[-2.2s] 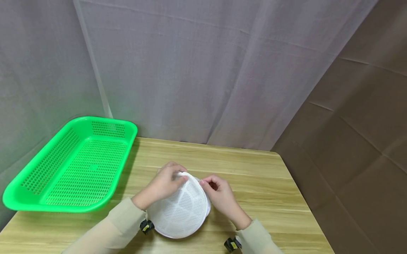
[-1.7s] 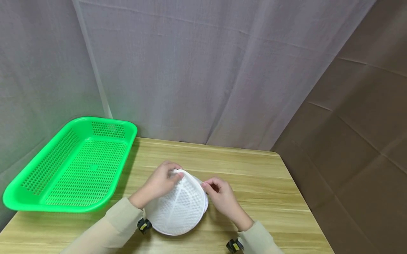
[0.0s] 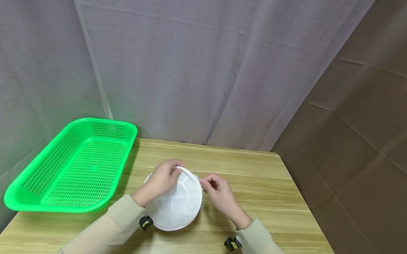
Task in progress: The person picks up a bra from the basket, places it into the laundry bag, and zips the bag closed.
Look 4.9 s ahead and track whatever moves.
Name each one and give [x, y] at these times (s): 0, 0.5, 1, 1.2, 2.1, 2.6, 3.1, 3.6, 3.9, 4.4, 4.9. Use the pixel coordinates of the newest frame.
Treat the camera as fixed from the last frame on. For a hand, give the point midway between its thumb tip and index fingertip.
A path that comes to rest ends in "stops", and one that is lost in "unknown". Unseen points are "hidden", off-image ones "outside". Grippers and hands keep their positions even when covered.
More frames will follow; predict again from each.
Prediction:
round white mesh laundry bag: [174, 200] [176, 201] [184, 200] [183, 200] [183, 210] [180, 210] [180, 207] stops
left hand: [190, 169] [187, 168] [184, 167] [188, 167] [198, 177] [193, 177] [189, 174] [189, 171] [195, 175] [192, 174] [188, 173]
right hand: [208, 183] [212, 181] [216, 179] [215, 179] [210, 180] [208, 184] [211, 184] stops

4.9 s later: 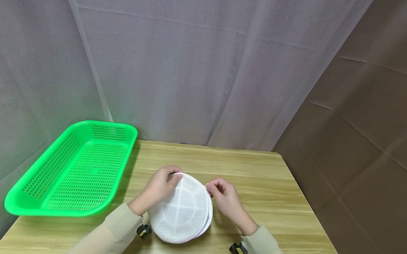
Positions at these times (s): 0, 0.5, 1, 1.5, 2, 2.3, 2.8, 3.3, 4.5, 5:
left hand: [189, 174] [198, 178] [191, 175] [198, 177] [191, 174] [194, 175] [195, 175] [192, 172] [194, 175] [198, 179]

